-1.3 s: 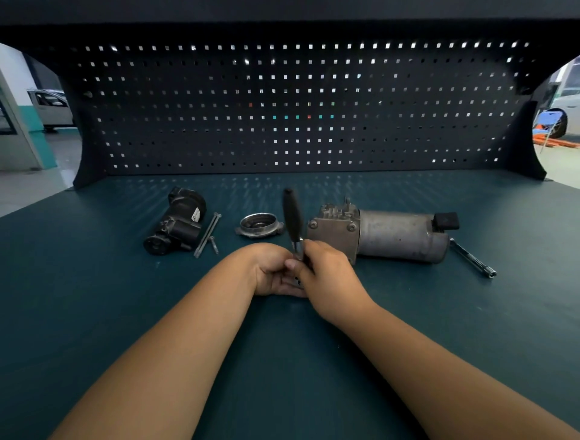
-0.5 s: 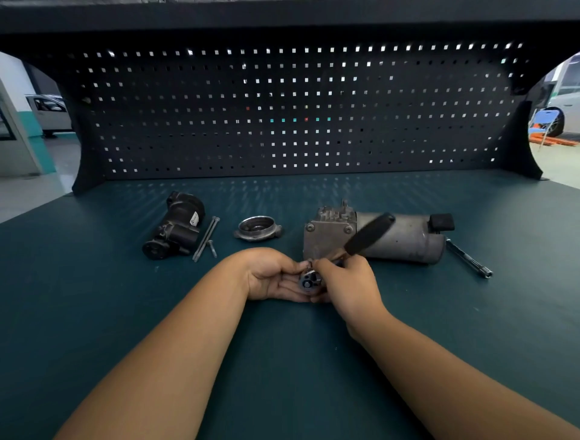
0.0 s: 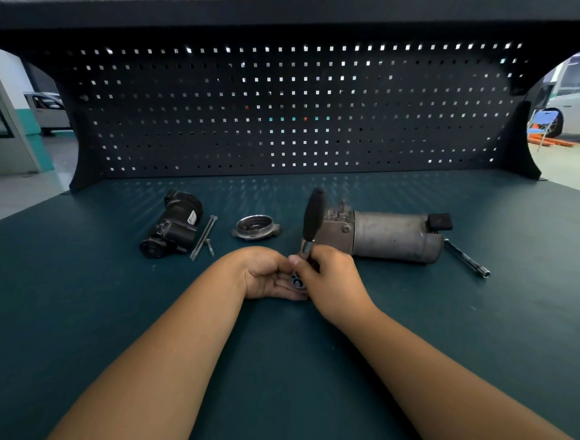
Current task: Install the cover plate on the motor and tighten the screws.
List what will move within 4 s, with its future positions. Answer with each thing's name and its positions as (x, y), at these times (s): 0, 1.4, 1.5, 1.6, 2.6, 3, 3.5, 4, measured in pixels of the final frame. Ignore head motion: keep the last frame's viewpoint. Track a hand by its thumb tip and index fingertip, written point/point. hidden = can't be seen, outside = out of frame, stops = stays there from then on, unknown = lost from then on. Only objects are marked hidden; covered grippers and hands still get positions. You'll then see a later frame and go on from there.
ratchet wrench with black handle: (308, 239) (281, 242) (297, 239) (323, 239) (286, 234) (358, 290) (288, 242) (349, 265)
left hand: (296, 275)/(309, 280) (297, 269)/(308, 274) (303, 271)/(311, 281) (307, 266)/(312, 281) (302, 270)/(309, 281) (304, 267)/(311, 273) (296, 273)/(310, 279) (304, 269)/(311, 275)
right hand: (291, 254)/(297, 265) (244, 204)/(250, 188) (276, 201)/(288, 188) (317, 209)/(338, 200) (265, 198)/(269, 183) (372, 290)/(392, 286) (262, 210)/(273, 198) (363, 252)/(378, 250)

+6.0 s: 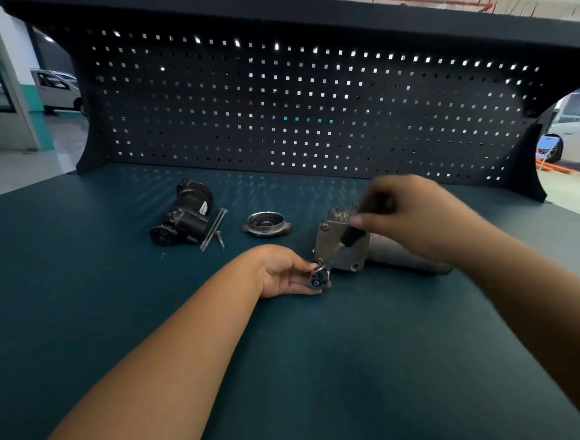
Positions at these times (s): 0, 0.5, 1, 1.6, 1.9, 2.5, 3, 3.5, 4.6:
ratchet wrench with black handle: (348, 239) (323, 233) (375, 295) (290, 236) (344, 242) (373, 293) (300, 237) (364, 261) (343, 249)
right hand: (345, 217)/(360, 214) (312, 197)/(317, 182) (397, 306)/(409, 303) (259, 205)/(277, 198) (337, 215)/(353, 218) (390, 299)/(401, 297) (268, 209)/(291, 205) (373, 252)/(384, 253) (338, 233)/(345, 229)

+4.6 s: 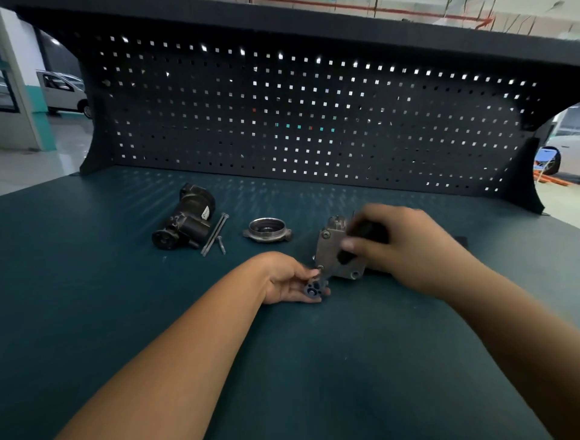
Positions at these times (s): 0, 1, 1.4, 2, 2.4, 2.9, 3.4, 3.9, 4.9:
ratchet wrench with black handle: (344, 258) (373, 294) (317, 245) (375, 290) (356, 263) (360, 258) (375, 287) (313, 242) (357, 257)
right hand: (339, 242)/(346, 237) (386, 295)/(393, 301) (294, 217)/(312, 215) (391, 286)/(408, 300) (356, 245)/(371, 250) (363, 232)/(378, 232) (387, 279)/(405, 293) (288, 216)/(309, 207) (354, 233)/(373, 239)

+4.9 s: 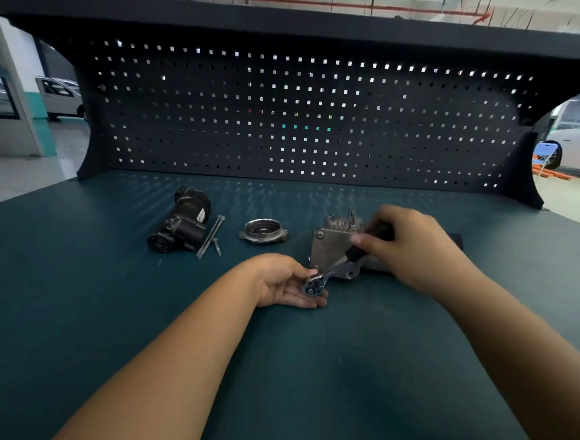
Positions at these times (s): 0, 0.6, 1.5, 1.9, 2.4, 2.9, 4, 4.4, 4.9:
ratchet wrench with black handle: (350, 257) (351, 258) (306, 241) (357, 260) (313, 247) (320, 244) (359, 236) (391, 262) (405, 252)
short metal screw: hidden hidden hidden hidden hidden hidden hidden (272, 257) (299, 267)
left hand: (314, 274)/(319, 288) (314, 277)/(319, 289) (304, 279)/(316, 289) (313, 279)/(319, 288) (304, 275)/(315, 287) (308, 274)/(316, 287) (309, 269)/(315, 283) (227, 202)/(235, 213) (277, 255)/(275, 248)
right hand: (346, 232)/(365, 238) (350, 231)/(365, 237) (282, 204)/(300, 196) (363, 235)/(376, 242) (289, 213)/(311, 209) (300, 208)/(318, 206) (367, 180)/(369, 212) (406, 227)/(397, 246) (423, 221)/(417, 239)

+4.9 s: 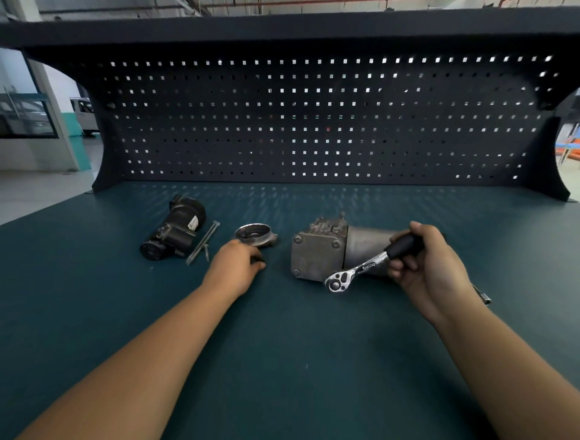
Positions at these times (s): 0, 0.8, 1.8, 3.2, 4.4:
ratchet wrench with black handle: (384, 256) (426, 240) (428, 242) (421, 247) (420, 248)
short metal screw: (279, 272) (326, 290) (333, 280) stops
left hand: (263, 261)/(263, 254) (327, 292)/(316, 286) (326, 281)/(319, 280) (327, 279)/(333, 290) (327, 280)/(337, 291)
right hand: (404, 222)/(395, 242) (455, 214)/(447, 228) (454, 213)/(448, 228) (447, 214)/(441, 230) (444, 214)/(438, 232)

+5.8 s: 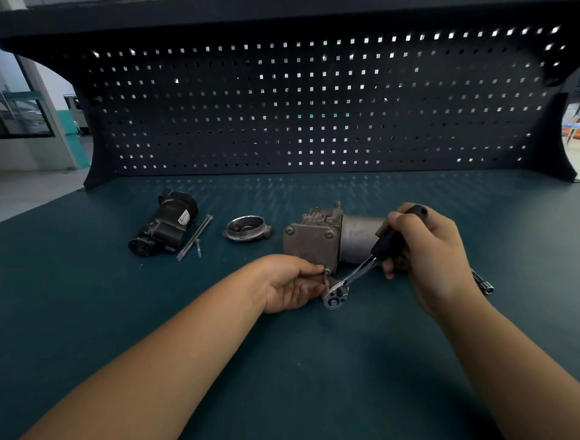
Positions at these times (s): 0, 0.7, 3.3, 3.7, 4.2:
ratchet wrench with black handle: (374, 259) (364, 262) (294, 248) (386, 281) (346, 258)
left hand: (321, 272)/(326, 277) (318, 273)/(323, 277) (311, 282)/(312, 275) (327, 279)/(325, 279) (323, 285)/(323, 279)
right hand: (388, 216)/(384, 235) (380, 219)/(383, 243) (254, 199)/(274, 222) (407, 245)/(405, 251) (334, 212)/(337, 215)

